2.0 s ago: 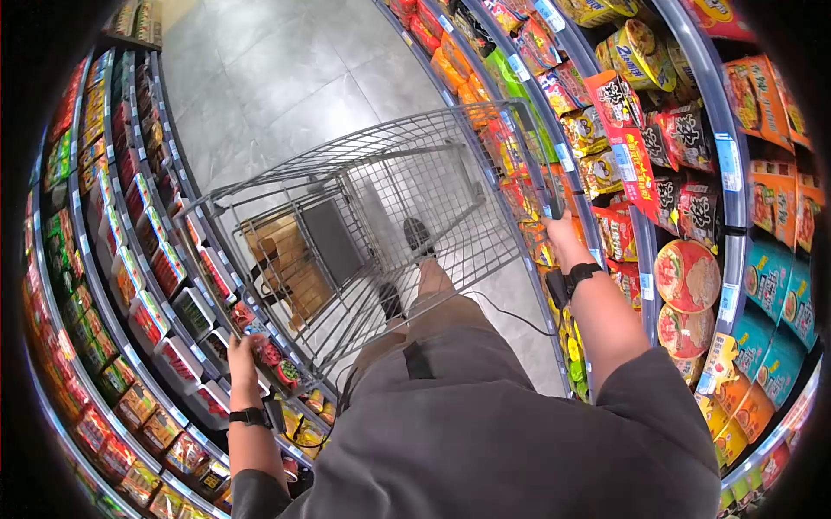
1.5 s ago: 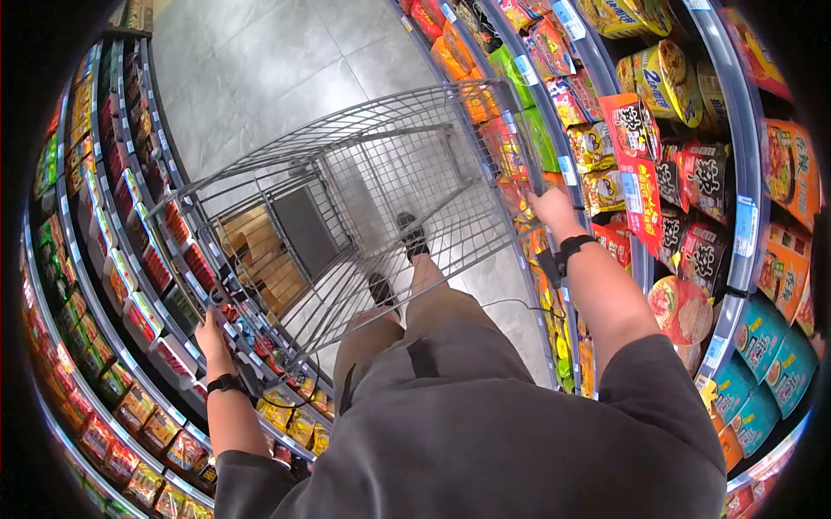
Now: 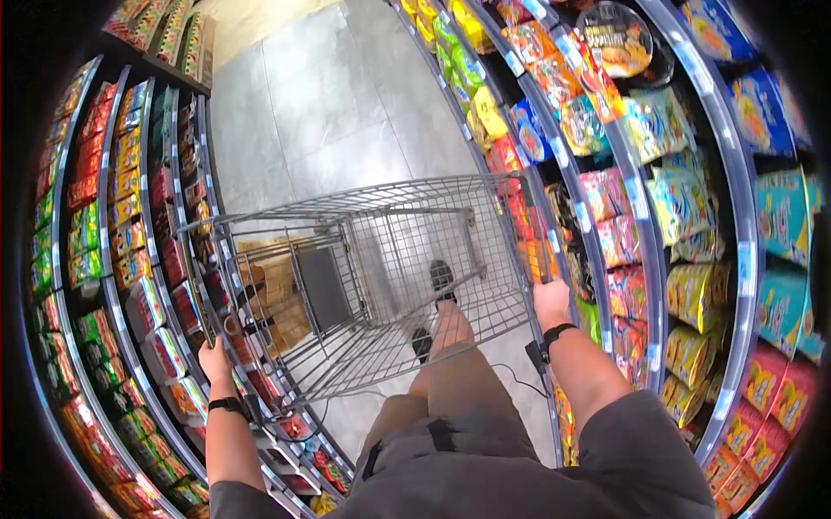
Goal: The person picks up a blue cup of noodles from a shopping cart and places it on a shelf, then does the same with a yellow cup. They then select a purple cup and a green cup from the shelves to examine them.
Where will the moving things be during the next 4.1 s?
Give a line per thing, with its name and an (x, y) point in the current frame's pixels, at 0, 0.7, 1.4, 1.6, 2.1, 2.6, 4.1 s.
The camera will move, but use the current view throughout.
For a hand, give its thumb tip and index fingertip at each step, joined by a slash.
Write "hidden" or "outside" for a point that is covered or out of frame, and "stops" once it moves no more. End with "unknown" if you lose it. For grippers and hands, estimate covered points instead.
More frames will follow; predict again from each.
metal shopping cart: (377, 279) (325, 116) (288, 28) (284, 17) (279, 2) outside outside
left hand: (216, 335)/(220, 346) (180, 203)/(177, 215) (178, 95)/(177, 102) (177, 85)/(176, 94) (176, 77)/(173, 86) (191, 26)/(188, 33) (209, 1)/(206, 8)
right hand: (538, 281)/(546, 281) (480, 111)/(490, 114) (420, 11)/(430, 13) outside outside outside outside

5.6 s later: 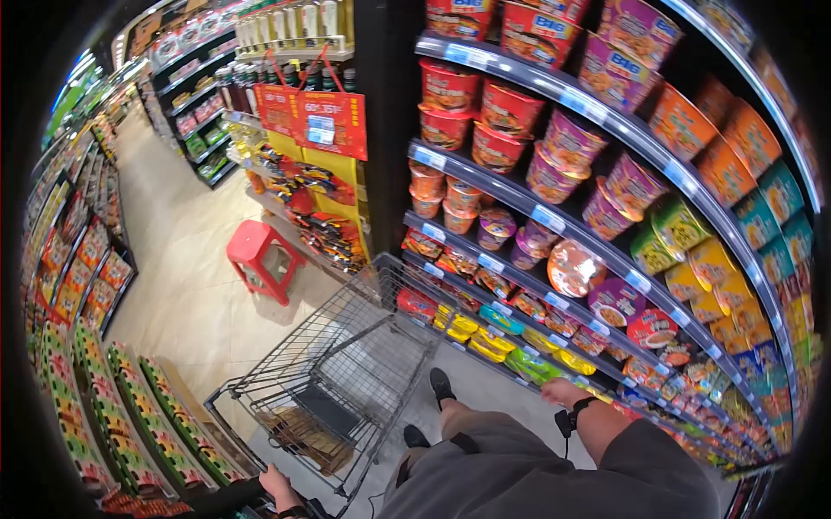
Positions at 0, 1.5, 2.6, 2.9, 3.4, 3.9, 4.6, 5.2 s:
metal shopping cart: (331, 376) (347, 364) stops
purple noodle cup: (574, 139) (574, 139) (574, 139) (574, 139) (574, 139) (569, 150) (578, 163) (564, 325)
left hand: (268, 463)/(274, 469) (405, 442)/(382, 424) (499, 360)/(502, 327) (517, 244)/(520, 211) (553, 159)/(550, 128) (550, 152)/(547, 122) (548, 194)/(544, 154) (538, 376)/(528, 333)
right hand: (541, 389)/(540, 394) (647, 423)/(641, 420) (667, 378)/(664, 366) (656, 322)/(650, 295) (611, 218)/(612, 172) (591, 193)/(602, 155) (617, 230)/(616, 179) (616, 338)/(585, 306)

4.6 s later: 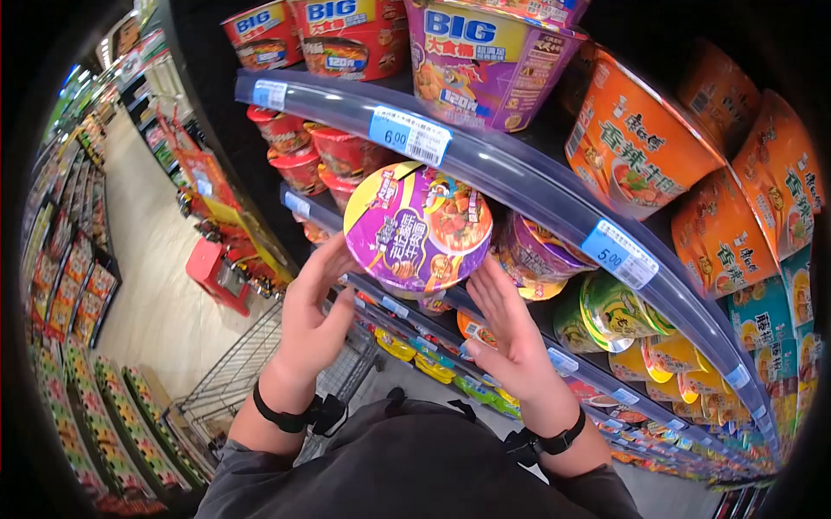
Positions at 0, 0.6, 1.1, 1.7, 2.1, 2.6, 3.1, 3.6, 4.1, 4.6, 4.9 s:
purple noodle cup: (418, 230) (388, 436) (311, 482) (212, 492) (219, 466) (258, 428) (302, 430) stops
left hand: (349, 294)/(344, 232) (349, 485)/(334, 446) outside/(267, 492) outside/(185, 498) (203, 493)/(193, 468) (240, 448)/(237, 430) (291, 440)/(296, 442) (303, 434)/(309, 438) (299, 439)/(303, 445) (230, 453)/(231, 441) (212, 480)/(210, 468)
right hand: (465, 345)/(484, 256) (472, 458)/(442, 410) (381, 505)/(348, 463) (245, 510)/(221, 481) (235, 483)/(230, 460) (263, 427)/(265, 420) (292, 424)/(296, 422) (308, 423)/(310, 416) (294, 422)/(296, 413) (292, 401)/(294, 400) (330, 403)/(331, 401)

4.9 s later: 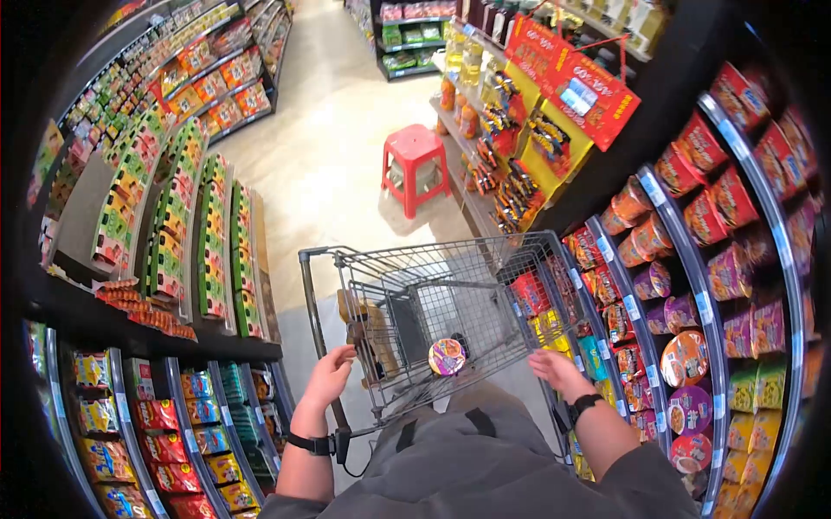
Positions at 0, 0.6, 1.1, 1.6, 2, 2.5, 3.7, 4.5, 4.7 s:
purple noodle cup: (771, 327) (771, 327) (771, 327) (771, 327) (771, 327) (771, 327) (747, 338) (754, 346) (736, 374)
left hand: (347, 364)/(352, 347) (426, 374)/(435, 357) (557, 380)/(568, 363) (629, 410)/(639, 393) (646, 397)/(659, 381) (717, 344)/(730, 331) (755, 312)/(764, 300) (755, 356)/(765, 322) (726, 395)/(745, 359)
right hand: (541, 353)/(534, 351) (591, 430)/(584, 426) (643, 469)/(639, 461) (667, 497)/(668, 489) (683, 486)/(684, 478) (721, 460)/(726, 438) (755, 386)/(770, 356) (754, 423)/(763, 391) (737, 450)/(745, 418)

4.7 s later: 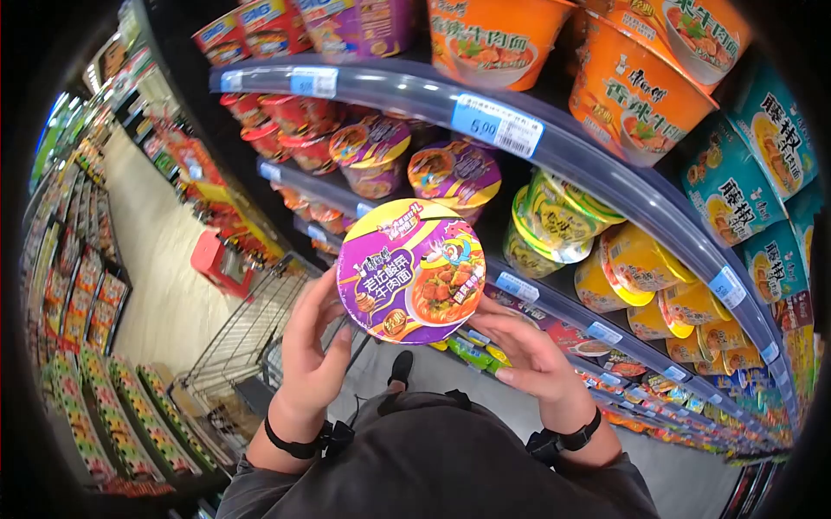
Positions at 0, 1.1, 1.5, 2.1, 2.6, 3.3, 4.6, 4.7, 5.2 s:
purple noodle cup: (410, 271) (210, 432) (172, 450) (191, 433) (251, 400) (290, 396) stops
left hand: (344, 333)/(336, 269) (209, 473)/(182, 440) (176, 484)/(155, 458) (187, 459)/(175, 437) (239, 411)/(245, 405) (284, 408)/(287, 409) (215, 421)/(215, 411) (212, 427)/(213, 419) (233, 433)/(234, 422)
right hand: (500, 377)/(471, 322) (276, 468)/(248, 414) (209, 472)/(189, 430) (214, 445)/(209, 422) (252, 390)/(256, 388) (286, 389)/(291, 388) (289, 364)/(290, 365) (293, 365)/(293, 364) (364, 397)/(363, 392)

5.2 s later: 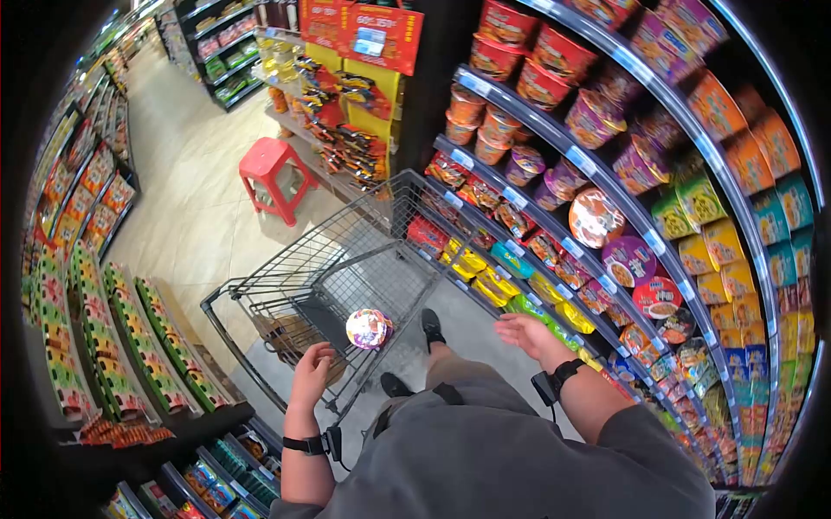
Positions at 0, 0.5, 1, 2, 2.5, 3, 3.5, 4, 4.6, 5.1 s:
green and yellow noodle cup: (700, 201) (700, 201) (700, 201) (700, 201) (700, 201) (706, 208) (707, 244) (672, 264) (491, 305) (332, 336)
left hand: (328, 358)/(328, 345) (386, 318)/(391, 302) (547, 279)/(552, 264) (677, 216)/(683, 197) (691, 192)/(694, 172) (699, 206)/(697, 177) (700, 263)/(703, 227) (659, 305)/(663, 257) (460, 392)/(444, 328) (330, 442)/(308, 390)
right hand: (511, 320)/(502, 317) (565, 329)/(554, 323) (654, 335)/(647, 326) (715, 289)/(715, 260) (719, 261)/(721, 232) (721, 268)/(722, 237) (715, 315)/(715, 286) (692, 329)/(686, 303) (564, 355)/(537, 303) (415, 372)/(389, 295)

